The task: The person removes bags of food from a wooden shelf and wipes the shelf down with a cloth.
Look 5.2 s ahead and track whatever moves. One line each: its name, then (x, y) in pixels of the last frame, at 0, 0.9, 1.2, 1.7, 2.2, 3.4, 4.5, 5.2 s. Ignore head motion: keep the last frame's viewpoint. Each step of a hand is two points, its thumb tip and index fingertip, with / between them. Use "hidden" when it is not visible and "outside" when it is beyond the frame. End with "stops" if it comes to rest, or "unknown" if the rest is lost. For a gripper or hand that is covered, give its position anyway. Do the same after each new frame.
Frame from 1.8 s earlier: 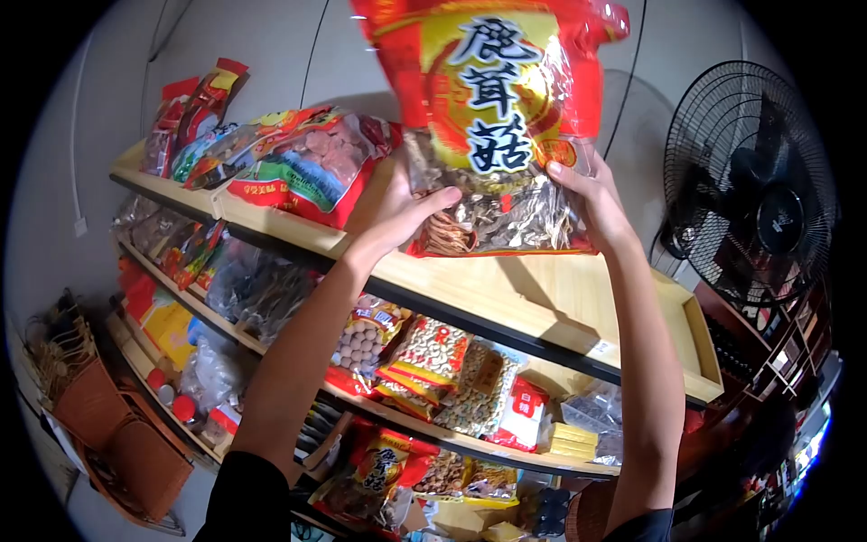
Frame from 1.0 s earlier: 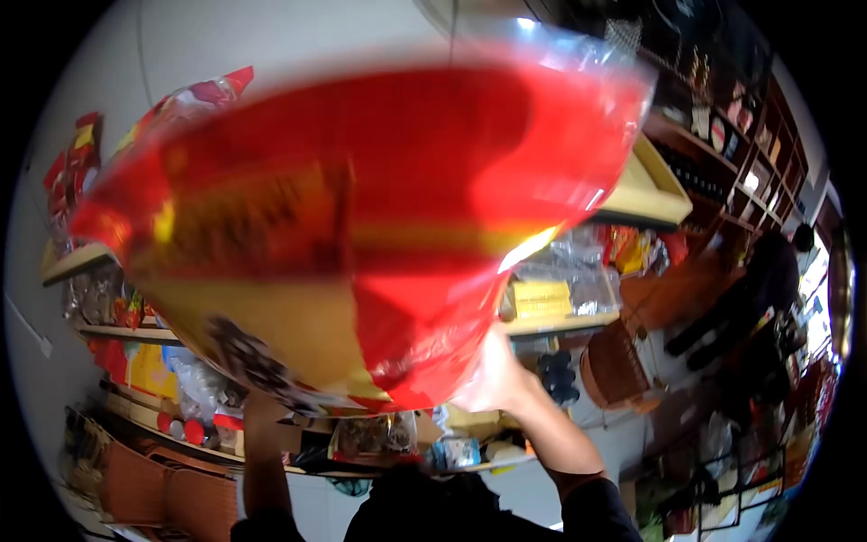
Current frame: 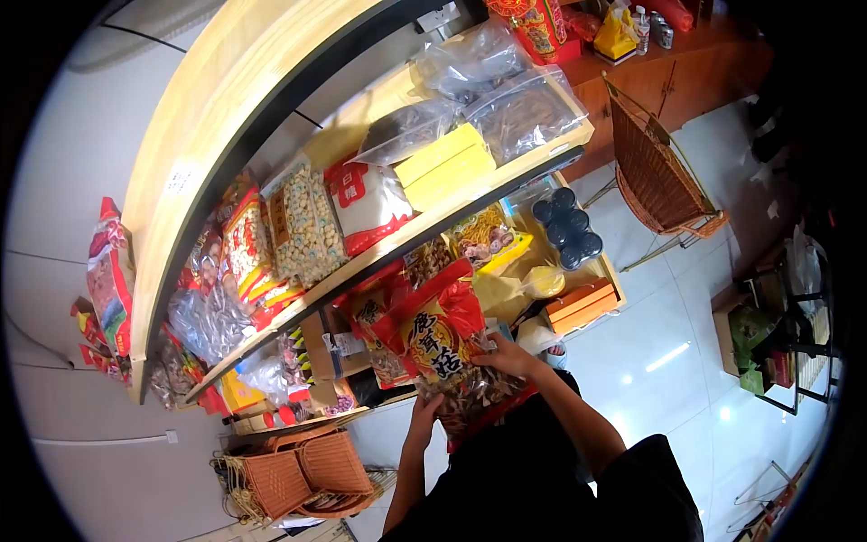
red and gold bag of dried antler mushrooms: (440, 352) (440, 276) (431, 266) (440, 266) stops
left hand: (441, 393)/(437, 381) (423, 312)/(414, 295) (400, 270)/(396, 257) (442, 303)/(434, 284) (471, 379)/(473, 372) (465, 410)/(466, 406) (311, 400)/(311, 395) (124, 348)/(109, 343)
right hand: (474, 360)/(485, 336) (461, 300)/(471, 261) (439, 250)/(441, 219) (489, 347)/(483, 340) (538, 301)/(531, 287) outside (114, 310)/(110, 305) (120, 320)/(128, 303)

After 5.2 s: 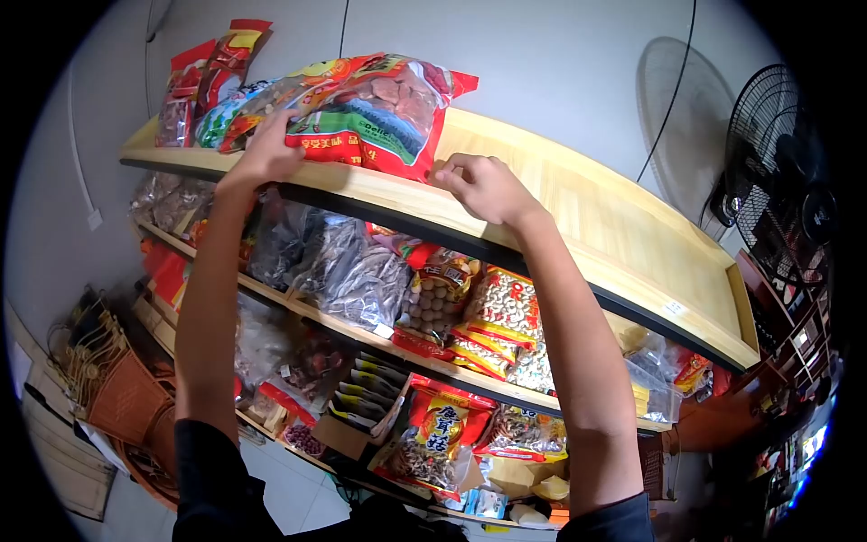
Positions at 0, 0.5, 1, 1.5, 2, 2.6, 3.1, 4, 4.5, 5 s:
red and green bag of red mushrooms: (379, 115) (382, 114) (397, 116) (417, 117) (439, 109) (481, 26) (429, 88) (381, 433) (414, 451) (453, 467)
left hand: (299, 145)/(292, 109) (304, 150)/(301, 119) (327, 153)/(318, 115) (384, 166)/(354, 119) (392, 147)/(374, 100) (398, 128)/(373, 65) (284, 199)/(363, 195) (373, 503)/(372, 486) (380, 529)/(376, 512) outside/(410, 519)
right hand: (440, 172)/(447, 177) (435, 165)/(449, 171) (434, 167)/(463, 139) (439, 178)/(497, 137) (454, 172)/(509, 128) (495, 140)/(559, 106) (522, 288)/(577, 261) (428, 527)/(426, 502) (468, 538)/(475, 508) outside/(504, 513)

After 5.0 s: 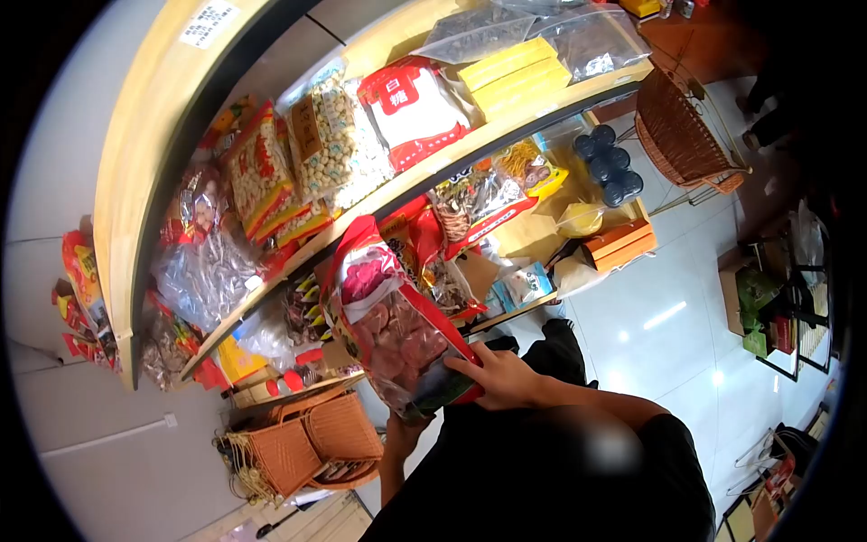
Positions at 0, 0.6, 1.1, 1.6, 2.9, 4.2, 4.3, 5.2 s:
red and gold bag of dried antler mushrooms: (427, 257) (427, 257) (427, 257) (427, 257) (427, 257) (402, 296) (398, 297) (403, 272)
red and green bag of red mushrooms: (393, 325) (453, 337) (437, 295) (418, 272) (376, 294) stops
left hand: (433, 416)/(410, 393) (463, 421)/(435, 396) (435, 368)/(397, 342) (407, 331)/(372, 317) (437, 358)/(428, 352) (406, 331)/(408, 328) (401, 329)/(405, 329) (434, 318)/(403, 300)
right hand: (477, 395)/(446, 361) (507, 384)/(489, 344) (483, 332)/(470, 291) (466, 317)/(451, 275) (511, 361)/(511, 351) (503, 352)/(516, 334) (487, 341)/(509, 323) (445, 251)/(458, 217)

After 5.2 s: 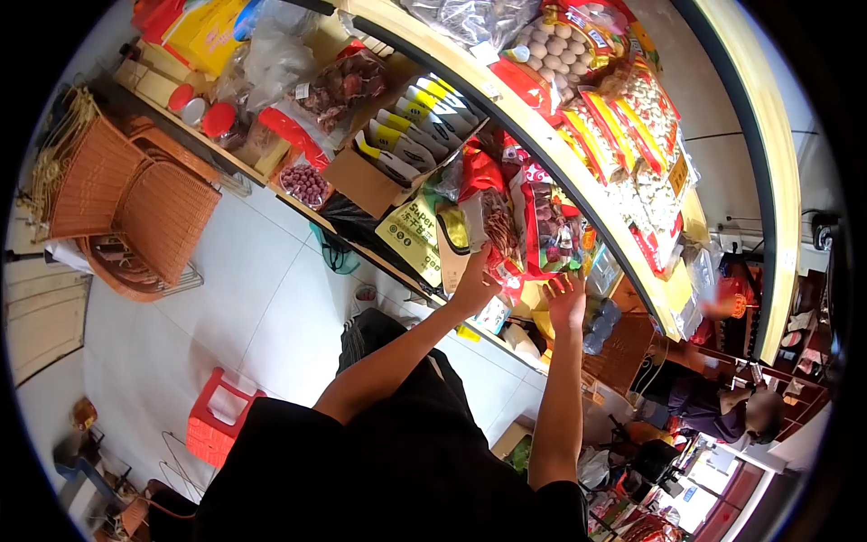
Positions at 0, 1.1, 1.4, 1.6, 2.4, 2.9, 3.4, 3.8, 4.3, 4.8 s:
red and gold bag of dried antler mushrooms: (490, 217) (437, 225) (438, 224) (436, 222) (445, 218) (470, 218) (560, 245) (560, 245) hidden hidden
red and green bag of red mushrooms: (549, 224) (549, 224) (549, 224) (549, 224) (541, 244) (536, 246) (507, 233) (514, 233) (564, 264) (564, 264)
yellow cloth with dark edging: hidden hidden hidden hidden hidden hidden (500, 271) (540, 312) (584, 348) (738, 394)
left hand: (497, 284)/(490, 240) (421, 197)/(426, 205) (432, 189)/(436, 196) (437, 190)/(439, 194) (459, 178)/(457, 178) (447, 184)/(444, 184) (499, 228)/(495, 231) (554, 268)/(541, 268) (621, 342)/(618, 341) (793, 346)/(791, 337)
right hand: (570, 274)/(581, 264) (507, 314)/(528, 299) (489, 338)/(505, 328) (486, 354)/(500, 344) (486, 302)/(504, 293) (492, 296)/(509, 293) (470, 288)/(485, 286) (476, 288)/(464, 286) (584, 327)/(571, 311) (727, 410)/(734, 401)

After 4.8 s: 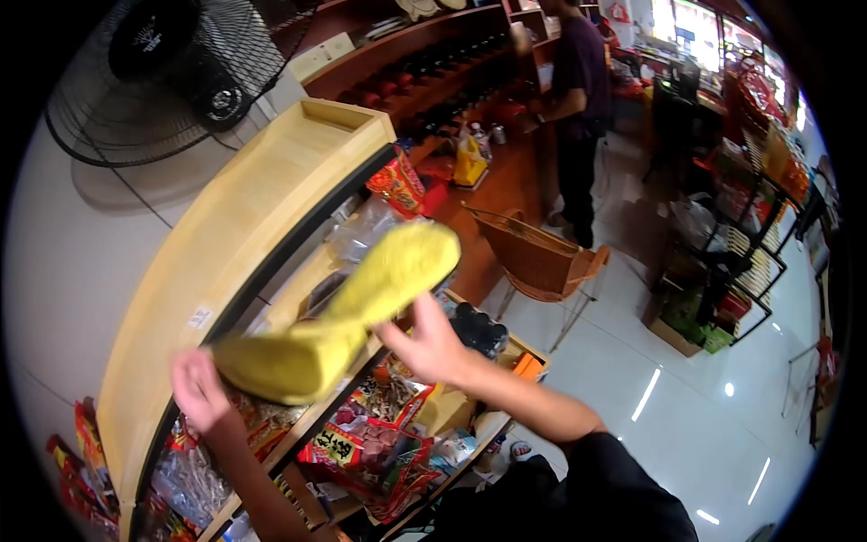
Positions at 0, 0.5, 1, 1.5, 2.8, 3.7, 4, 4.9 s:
yellow cloth with dark edging: (339, 322) (259, 229) (272, 185) (270, 163) (258, 175) (250, 178) (258, 176) (268, 178)
left hand: (198, 355)/(200, 355) (224, 242)/(220, 231) (233, 242)/(233, 227) (228, 232)/(223, 215) (207, 233)/(204, 234) (203, 226)/(200, 225) (204, 219)/(202, 213) (212, 217)/(206, 213)
right hand: (377, 318)/(375, 285) (294, 171)/(304, 167) (295, 183)/(305, 181) (291, 163)/(300, 146) (264, 154)/(265, 150) (264, 153)/(273, 149) (251, 152)/(261, 148) (276, 151)/(280, 139)

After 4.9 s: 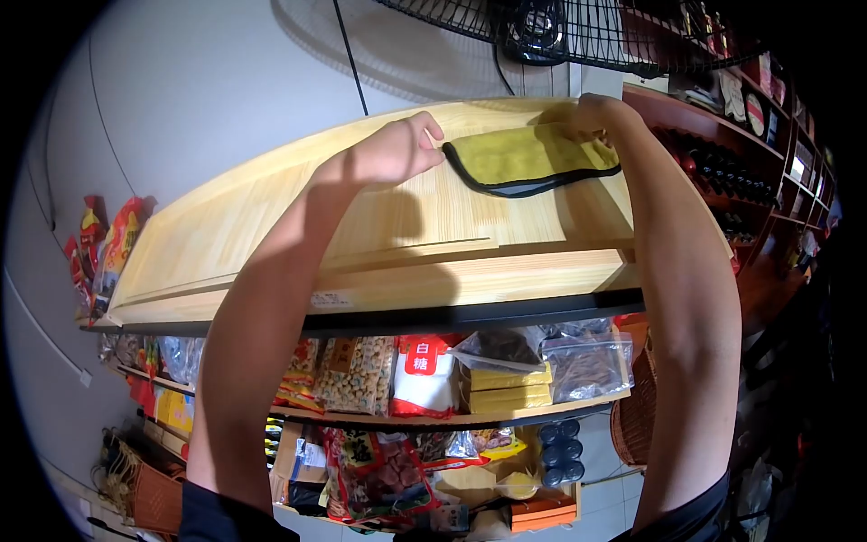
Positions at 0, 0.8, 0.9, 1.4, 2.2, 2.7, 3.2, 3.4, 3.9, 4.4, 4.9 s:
yellow cloth with dark edging: (526, 159) (500, 170) (480, 185) (529, 163) (521, 166) (543, 182) (542, 178) (554, 190) (552, 189) (556, 188) (583, 178)
left hand: (437, 154)/(431, 139) (431, 153)/(433, 141) (429, 155)/(432, 146) (432, 160)/(433, 160) (440, 151)/(434, 153) (443, 169)/(442, 173) stops
right hand: (561, 140)/(569, 128) (521, 106)/(520, 122) (512, 116)/(509, 127) (537, 123)/(557, 119) (548, 132)/(566, 122) (539, 121)/(545, 117) (541, 128)/(552, 126) (533, 120)/(552, 126) (505, 119)/(517, 135) (537, 154)/(549, 158) (576, 143)/(577, 137)

